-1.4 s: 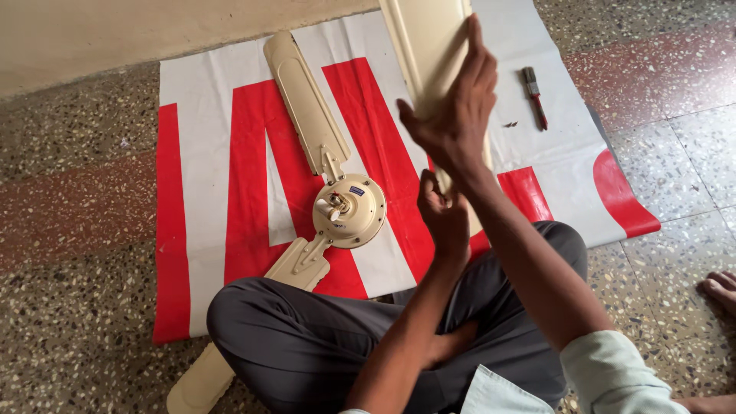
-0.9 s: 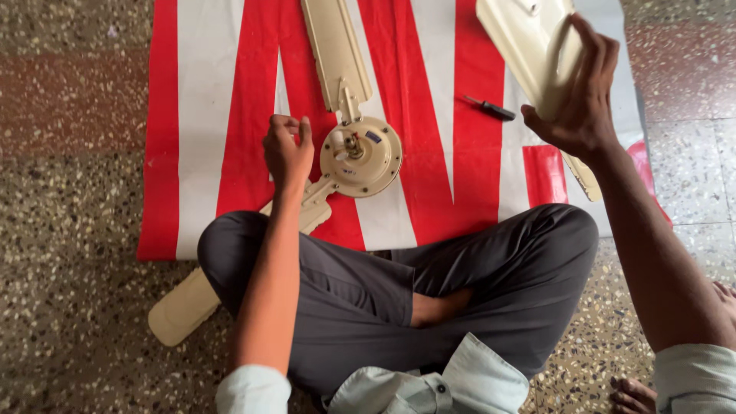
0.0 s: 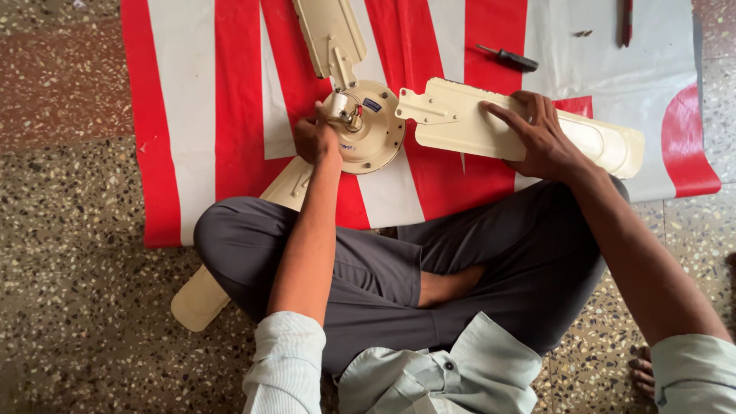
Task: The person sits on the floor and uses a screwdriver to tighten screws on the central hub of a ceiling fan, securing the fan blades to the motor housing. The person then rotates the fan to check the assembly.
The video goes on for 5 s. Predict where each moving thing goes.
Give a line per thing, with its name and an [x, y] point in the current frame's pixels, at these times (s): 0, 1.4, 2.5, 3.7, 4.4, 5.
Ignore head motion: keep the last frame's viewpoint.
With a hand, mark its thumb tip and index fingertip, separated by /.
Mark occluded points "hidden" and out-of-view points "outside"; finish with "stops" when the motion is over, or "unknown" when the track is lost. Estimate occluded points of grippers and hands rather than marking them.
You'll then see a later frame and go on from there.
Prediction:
detached cream fan blade: [520, 129] [545, 125] [554, 137] [547, 137] stops
left hand: [319, 100]/[322, 123] [417, 117]/[431, 119] [418, 119]/[431, 116] [417, 117]/[423, 99] [422, 118]/[427, 101] [428, 118]/[435, 116]
right hand: [506, 163]/[484, 107] [521, 162]/[475, 111] [522, 166]/[475, 118] [521, 171]/[479, 122] [516, 168]/[480, 121] [515, 167]/[484, 122]

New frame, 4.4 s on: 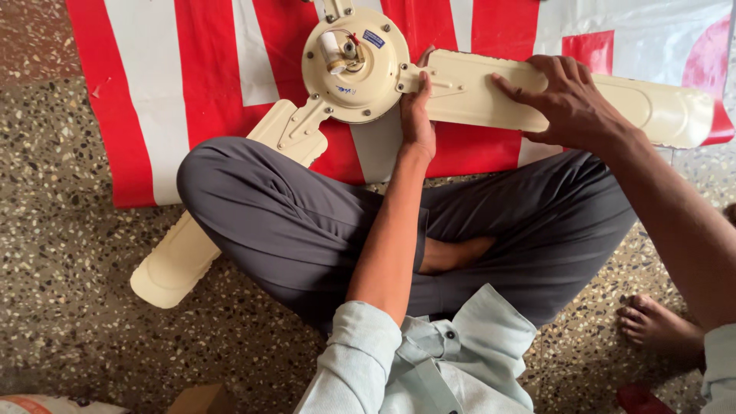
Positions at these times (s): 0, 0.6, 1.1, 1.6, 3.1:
left hand: [425, 72]/[429, 51] [429, 73]/[435, 71] [424, 74]/[430, 71] [425, 76]/[430, 71] [429, 68]/[432, 64]
right hand: [524, 137]/[492, 80] [522, 135]/[496, 81] [526, 138]/[495, 83] [520, 142]/[495, 83] [414, 33]/[418, 46]

